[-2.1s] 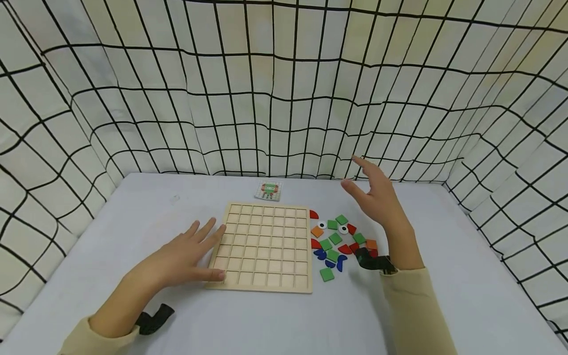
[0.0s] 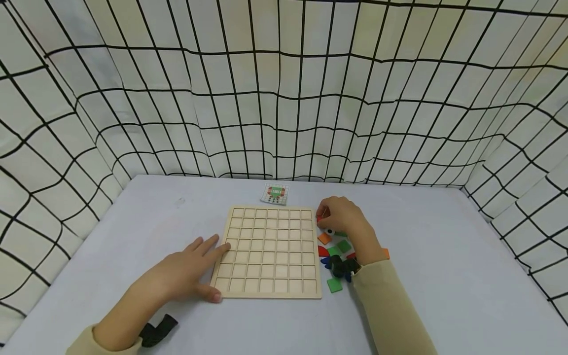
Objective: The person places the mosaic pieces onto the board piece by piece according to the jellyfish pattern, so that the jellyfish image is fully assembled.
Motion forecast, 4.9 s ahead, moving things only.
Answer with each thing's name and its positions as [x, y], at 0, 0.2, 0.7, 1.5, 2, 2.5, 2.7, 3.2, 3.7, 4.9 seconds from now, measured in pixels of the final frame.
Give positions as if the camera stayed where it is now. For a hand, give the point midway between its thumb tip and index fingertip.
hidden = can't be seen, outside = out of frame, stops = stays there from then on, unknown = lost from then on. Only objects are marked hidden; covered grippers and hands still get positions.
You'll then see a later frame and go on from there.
red quarter-circle piece: [319, 218] [321, 214] [314, 210] [298, 217] [293, 223] stops
right hand: [308, 220] [309, 219] [304, 209] [288, 215] [284, 220] [282, 221] [282, 222] [289, 214] [313, 208] [325, 230]

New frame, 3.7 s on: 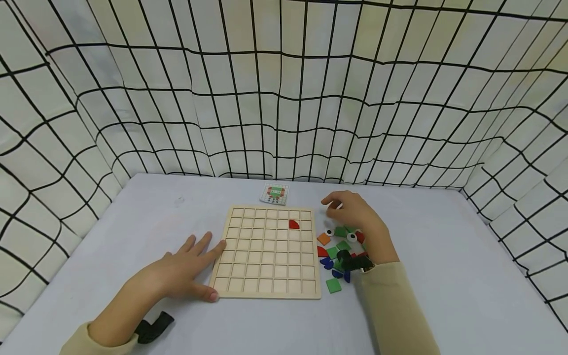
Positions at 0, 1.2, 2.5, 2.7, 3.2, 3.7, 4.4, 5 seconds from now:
green square piece: [340, 232] [338, 228] [328, 212] [326, 210] [311, 208] [299, 214] [291, 221] [287, 224]
right hand: [313, 208] [325, 231] [315, 211] [313, 209] [298, 206] [287, 213] [280, 219] [277, 221]

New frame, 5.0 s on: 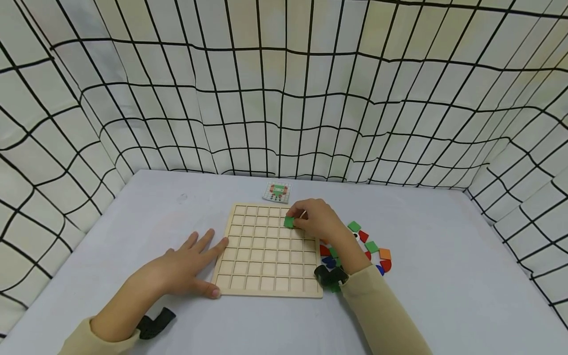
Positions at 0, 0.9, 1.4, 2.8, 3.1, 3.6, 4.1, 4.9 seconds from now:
green square piece: [354, 227] [354, 227] [354, 227] [354, 227] [352, 225] [349, 222] [329, 214] [285, 221]
right hand: [280, 220] [278, 224] [280, 226] [335, 221] [337, 223] [335, 222] [318, 213] [276, 220]

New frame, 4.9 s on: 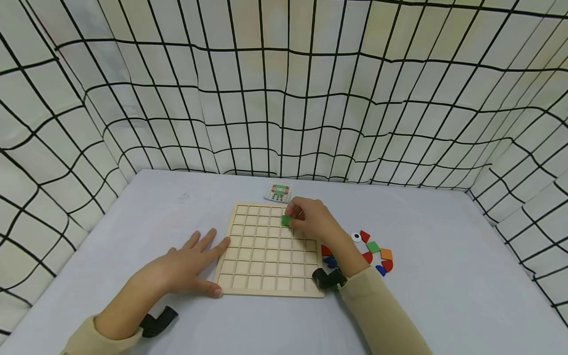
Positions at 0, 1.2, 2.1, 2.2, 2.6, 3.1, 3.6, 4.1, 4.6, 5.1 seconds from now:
green square piece: [287, 221] [275, 219] stops
green square piece: [347, 246] [347, 246] [347, 246] [347, 246] [347, 246] [347, 246] [347, 246] [347, 246] [348, 244] [342, 232]
right hand: [278, 219] [273, 224] [268, 226] [268, 226] [269, 226] [286, 208] [326, 221] [332, 244] [335, 246] [329, 233]

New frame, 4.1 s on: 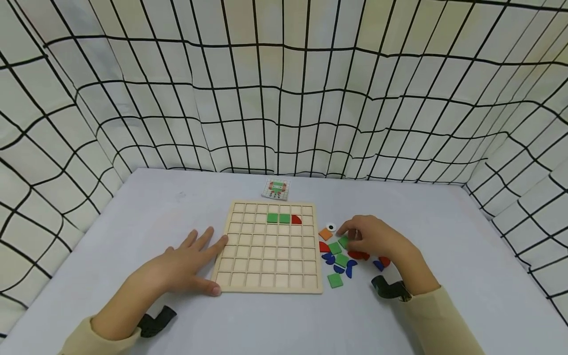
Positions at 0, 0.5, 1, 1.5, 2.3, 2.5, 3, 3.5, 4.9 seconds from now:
green square piece: [344, 242] [346, 241] [339, 229] [318, 218] [271, 215] [263, 216] stops
right hand: [330, 241] [333, 243] [326, 230] [305, 218] [260, 213] [253, 214] [249, 215] [250, 216] [340, 223]

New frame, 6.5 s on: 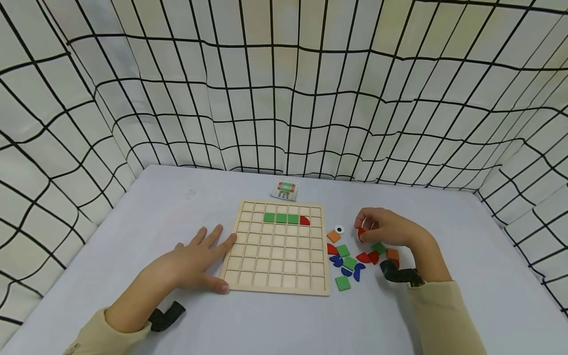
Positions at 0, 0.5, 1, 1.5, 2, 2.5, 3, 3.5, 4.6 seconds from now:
red quarter-circle piece: [361, 232] [348, 229] [335, 222] [320, 212] [291, 212] [268, 210] [255, 215] stops
right hand: [348, 233] [334, 229] [324, 220] [308, 211] [280, 211] [258, 210] [246, 213] [247, 216] [325, 220]

